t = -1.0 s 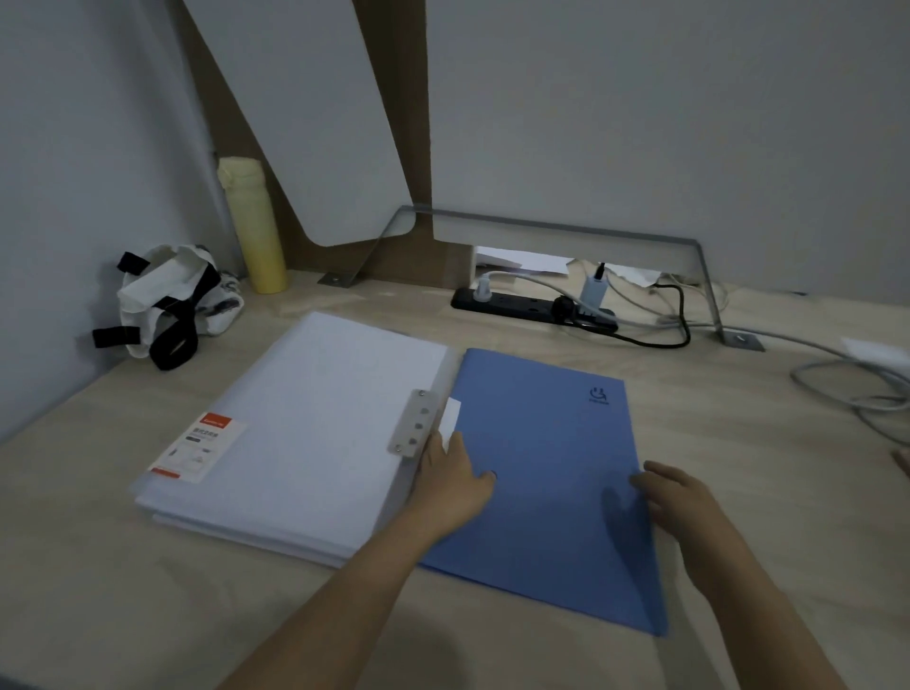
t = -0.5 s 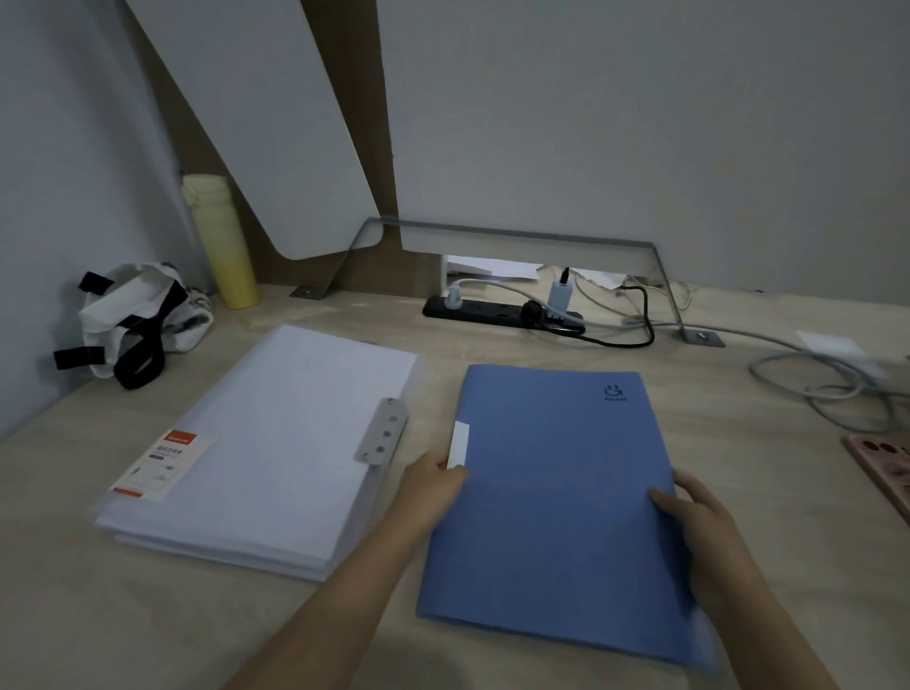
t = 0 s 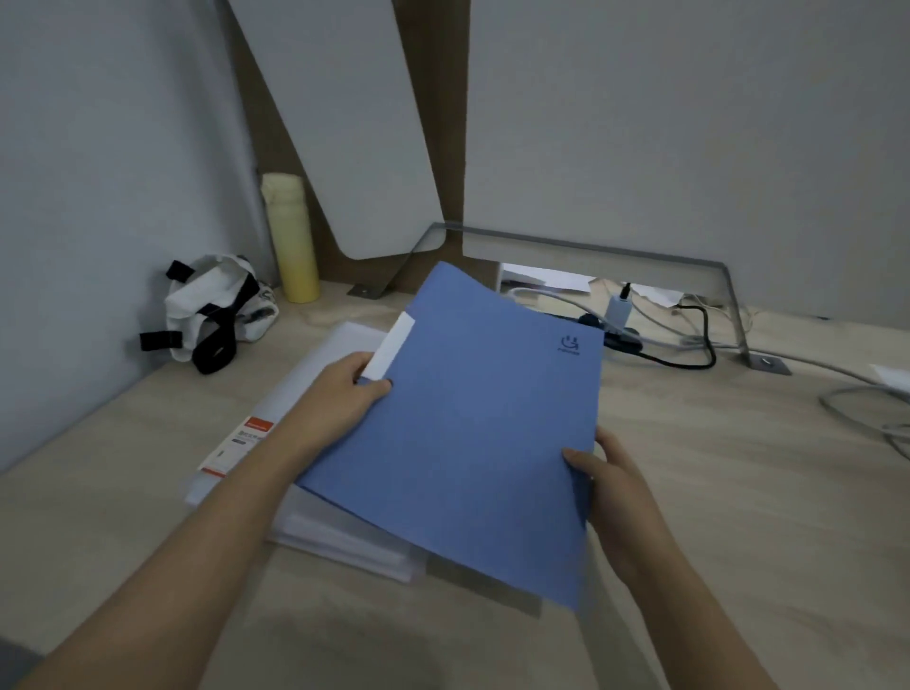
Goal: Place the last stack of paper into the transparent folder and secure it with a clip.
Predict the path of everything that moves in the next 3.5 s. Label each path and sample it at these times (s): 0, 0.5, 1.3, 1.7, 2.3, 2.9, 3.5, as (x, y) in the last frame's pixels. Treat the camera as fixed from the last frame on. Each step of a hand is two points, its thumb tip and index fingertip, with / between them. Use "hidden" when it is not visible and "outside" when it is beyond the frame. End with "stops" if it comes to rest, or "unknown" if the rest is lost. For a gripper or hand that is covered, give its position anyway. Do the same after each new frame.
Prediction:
blue folder: (469, 427) (369, 432) (351, 430) (349, 415) (351, 341) stops
stack of translucent folders with paper: (334, 529) (334, 529) (326, 538) (328, 519) (335, 433) stops
left hand: (389, 374)/(393, 359) (292, 399)/(295, 387) (262, 533)/(255, 401) (273, 512)/(247, 387) (291, 413)/(268, 325) (282, 353)/(273, 329) (270, 346)/(272, 326)
right hand: (564, 446)/(563, 416) (439, 440)/(464, 419) (353, 554)/(441, 445) (352, 542)/(430, 428) (355, 427)/(412, 353) (386, 374)/(422, 352) (392, 374)/(428, 350)

